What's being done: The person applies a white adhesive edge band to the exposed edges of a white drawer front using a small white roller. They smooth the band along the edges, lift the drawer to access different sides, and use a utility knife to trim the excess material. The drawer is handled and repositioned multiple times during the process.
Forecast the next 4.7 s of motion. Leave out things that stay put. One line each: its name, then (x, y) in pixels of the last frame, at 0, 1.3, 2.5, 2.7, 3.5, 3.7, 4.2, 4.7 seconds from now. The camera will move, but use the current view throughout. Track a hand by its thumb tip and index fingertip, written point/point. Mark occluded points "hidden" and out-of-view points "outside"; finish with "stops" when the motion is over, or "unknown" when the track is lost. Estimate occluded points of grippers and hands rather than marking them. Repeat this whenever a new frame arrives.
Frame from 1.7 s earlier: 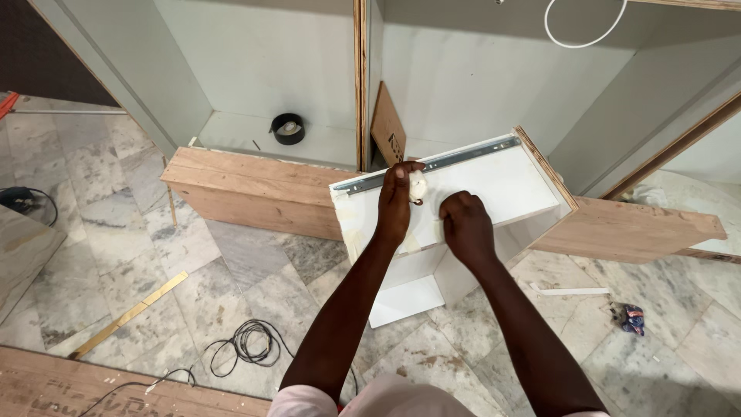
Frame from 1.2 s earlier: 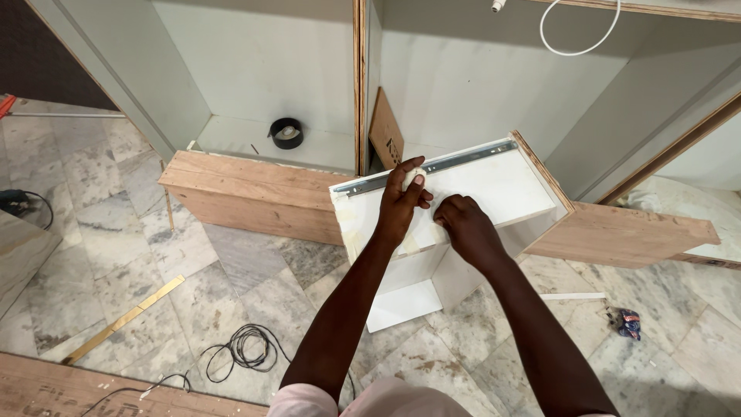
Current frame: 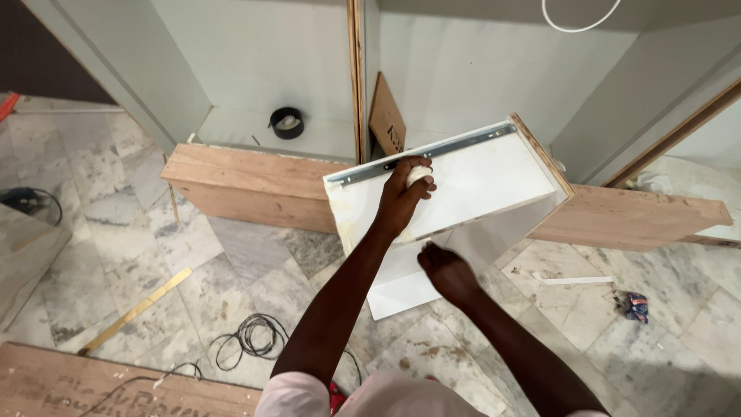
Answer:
crumpled ball of masking tape: (419, 176) (430, 177) (435, 170) (416, 165) (378, 173) (380, 174) stops
left hand: (427, 180)/(428, 166) (431, 187)/(441, 161) (444, 186)/(430, 159) (429, 174)/(413, 151) (396, 172)/(389, 160) (402, 170)/(391, 164) (401, 171)/(394, 161) (402, 176)/(387, 157)
right hand: (430, 265)/(429, 261) (452, 166)/(457, 160) (455, 157)/(441, 161) (446, 169)/(438, 165) (418, 211)/(412, 207) (423, 212)/(416, 211) (415, 214)/(414, 208) (422, 250)/(423, 244)

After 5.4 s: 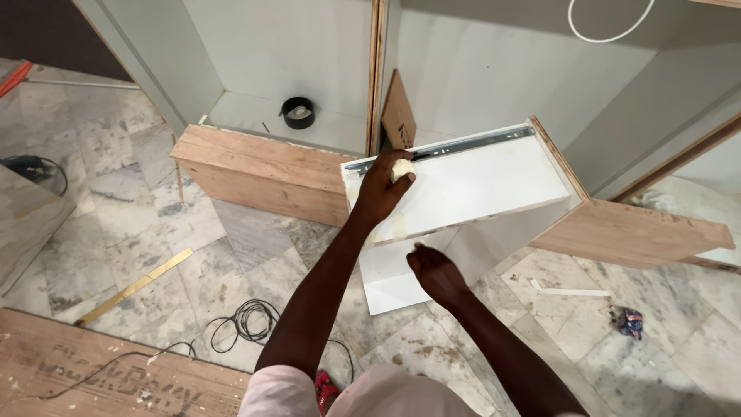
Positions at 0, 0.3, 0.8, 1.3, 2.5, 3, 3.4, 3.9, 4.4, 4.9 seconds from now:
left hand: (411, 177)/(409, 157) (395, 155)/(410, 147) (395, 157)/(416, 145) (412, 173)/(416, 149) (406, 165)/(399, 146) (395, 157)/(404, 146) (406, 163)/(402, 141) (413, 172)/(404, 150) (410, 174)/(399, 151) (404, 159)/(407, 159)
right hand: (420, 267)/(414, 256) (390, 326)/(386, 325) (442, 182)/(442, 169) (447, 173)/(449, 164) (431, 158)/(421, 155) (412, 169)/(408, 150) (420, 175)/(431, 156) (419, 220)/(411, 212) (417, 218)/(415, 215) (417, 216)/(419, 209)

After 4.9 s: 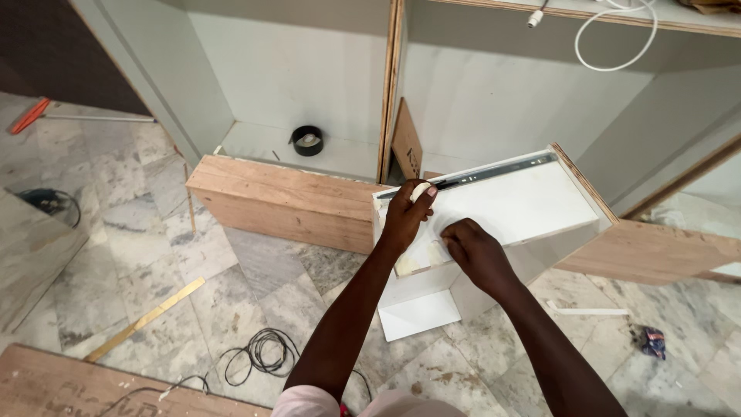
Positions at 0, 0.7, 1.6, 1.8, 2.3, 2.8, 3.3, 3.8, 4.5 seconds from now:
crumpled ball of masking tape: (421, 191) (420, 196) (431, 203) (437, 202) (448, 207) (452, 212) (436, 206) stops
left hand: (433, 189)/(432, 189) (431, 195)/(434, 186) (408, 185)/(440, 182) (411, 185)/(446, 184) (448, 208)/(456, 190) (453, 222)/(464, 194) (445, 221)/(445, 194) (439, 212)/(448, 202) (440, 218)/(450, 206)
right hand: (447, 244)/(448, 237) (447, 292)/(441, 286) (400, 329)/(399, 326) (461, 224)/(462, 221) (475, 199)/(477, 202) (463, 202)/(458, 199) (454, 251)/(451, 238) (407, 270)/(403, 257) (404, 272)/(401, 258)

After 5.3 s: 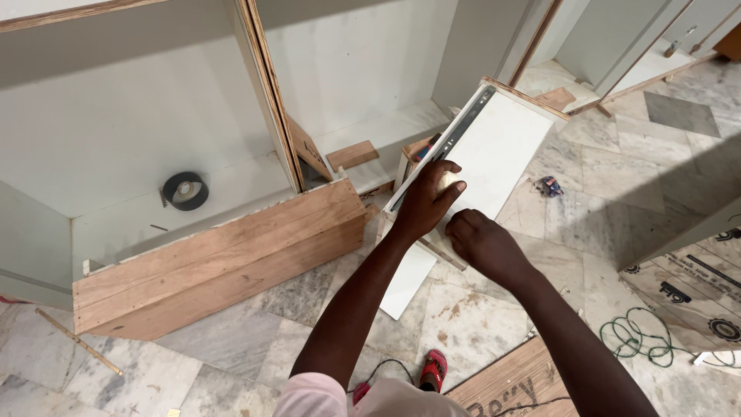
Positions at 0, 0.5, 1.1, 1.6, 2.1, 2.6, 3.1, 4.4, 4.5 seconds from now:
crumpled ball of masking tape: (447, 181) (447, 180) (449, 182) (449, 182) (454, 187) (461, 194) (464, 198) (479, 206) (475, 204)
left hand: (462, 185)/(458, 170) (462, 184)/(457, 170) (464, 187)/(458, 172) (464, 189)/(458, 175) (464, 190)/(464, 182) (446, 178)/(473, 178) (469, 210)/(477, 183) (481, 202)/(487, 176) (478, 203)/(479, 173)
right hand: (452, 242)/(451, 233) (456, 247)/(454, 238) (464, 248)/(445, 241) (511, 292)/(492, 284) (393, 368)/(395, 359) (479, 225)/(478, 228) (494, 205)/(492, 212) (499, 196)/(483, 195) (494, 200)/(485, 191)

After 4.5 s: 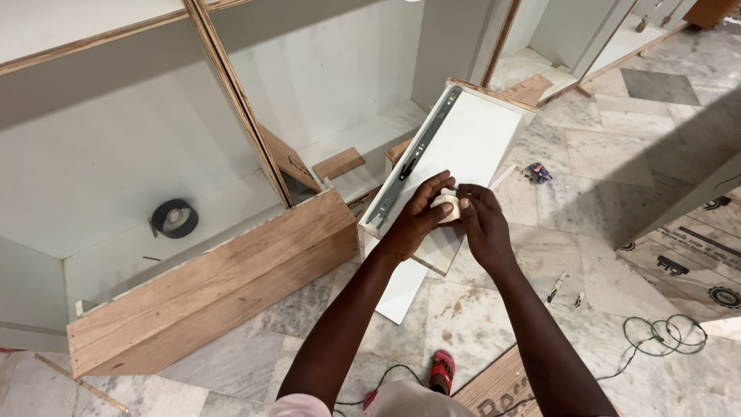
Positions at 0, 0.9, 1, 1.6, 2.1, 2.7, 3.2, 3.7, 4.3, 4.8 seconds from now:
left hand: (448, 205)/(448, 175) (453, 217)/(449, 200) (453, 216)/(448, 199) (453, 215)/(447, 197) (452, 212)/(447, 196) (454, 211)/(447, 195) (459, 214)/(453, 197) (464, 222)/(461, 203) (462, 228)/(459, 210) (460, 225)/(457, 207)
right hand: (463, 200)/(455, 192) (452, 261)/(458, 256) (451, 261)/(458, 257) (453, 260)/(457, 254) (452, 263)/(446, 253) (465, 259)/(456, 252) (463, 262)/(460, 255) (464, 285)/(466, 283) (433, 317)/(438, 312) (429, 310)/(432, 298)

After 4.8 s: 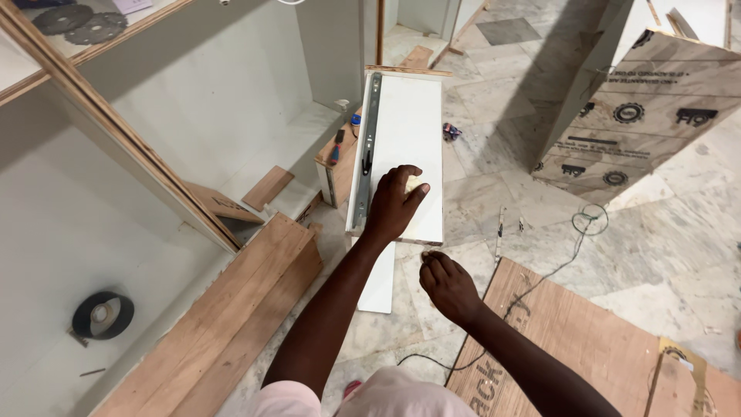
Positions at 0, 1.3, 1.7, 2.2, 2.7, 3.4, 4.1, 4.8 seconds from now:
crumpled ball of masking tape: (413, 183) (411, 201) (409, 210) (420, 202) (405, 175) stops
left hand: (427, 187)/(418, 172) (405, 197)/(422, 188) (408, 214)/(421, 186) (422, 219)/(433, 183) (421, 193)/(415, 161) (418, 181)/(419, 169) stops
right hand: (426, 274)/(425, 262) (413, 221)/(428, 214) (426, 203)/(426, 200) (446, 192)/(443, 186) (429, 218)/(432, 213) (429, 220)/(432, 217) (427, 221)/(433, 219) (424, 255)/(427, 253)

